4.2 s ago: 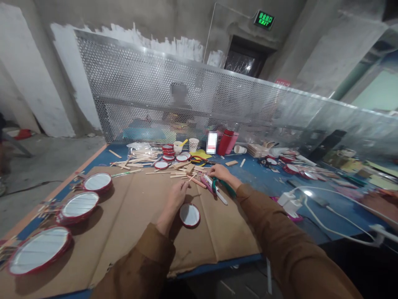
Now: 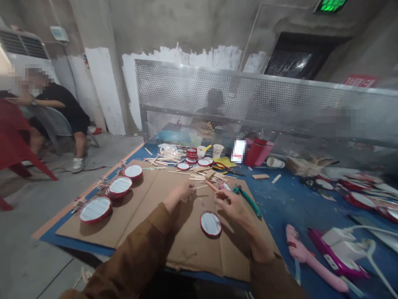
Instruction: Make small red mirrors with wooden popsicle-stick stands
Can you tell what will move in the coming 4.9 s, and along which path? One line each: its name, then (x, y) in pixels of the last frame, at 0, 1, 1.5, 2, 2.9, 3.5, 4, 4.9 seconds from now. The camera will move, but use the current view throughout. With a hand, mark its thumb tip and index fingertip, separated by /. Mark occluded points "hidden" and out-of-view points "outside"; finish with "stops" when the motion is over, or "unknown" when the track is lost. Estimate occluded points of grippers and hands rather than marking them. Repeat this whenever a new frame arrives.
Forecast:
green-handled cutting pliers: (245, 197) (245, 192) (223, 183) (211, 188) (209, 191) stops
right hand: (216, 200)/(214, 197) (238, 187)/(247, 183) (223, 176)/(217, 177) (208, 192)/(206, 186) (206, 197)/(201, 189) (205, 196)/(200, 187) unknown

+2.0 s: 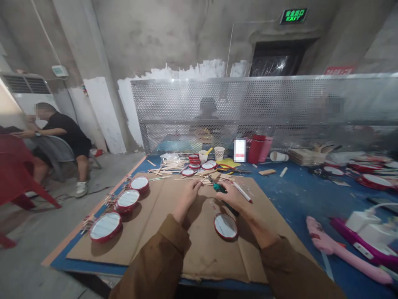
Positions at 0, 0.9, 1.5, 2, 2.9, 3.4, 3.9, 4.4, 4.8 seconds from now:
green-handled cutting pliers: (220, 189) (218, 192) stops

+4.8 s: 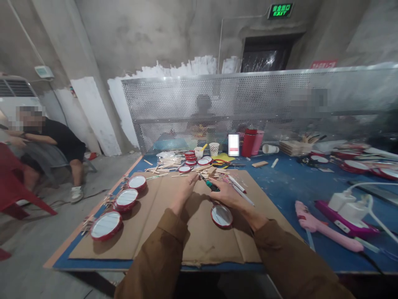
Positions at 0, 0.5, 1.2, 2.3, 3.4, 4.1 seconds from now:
left hand: (200, 177)/(205, 176) (198, 176)/(198, 178) (199, 175)/(196, 181) stops

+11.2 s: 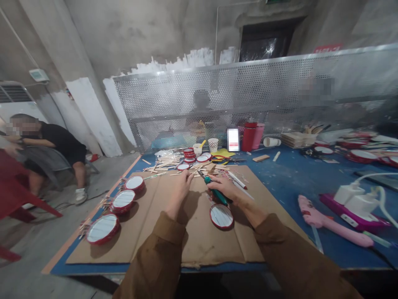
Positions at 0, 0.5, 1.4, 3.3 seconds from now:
right hand: (207, 186)/(204, 182) (208, 186)/(207, 190) (207, 187)/(206, 188) (209, 185)/(205, 184)

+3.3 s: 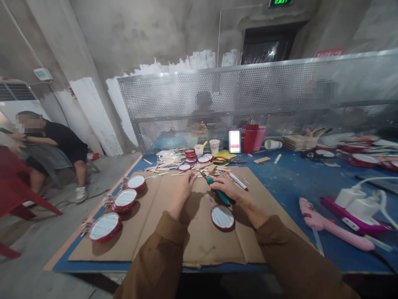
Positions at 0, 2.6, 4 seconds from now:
right hand: (210, 186)/(207, 185) (212, 190)/(208, 183) (216, 178)/(212, 179)

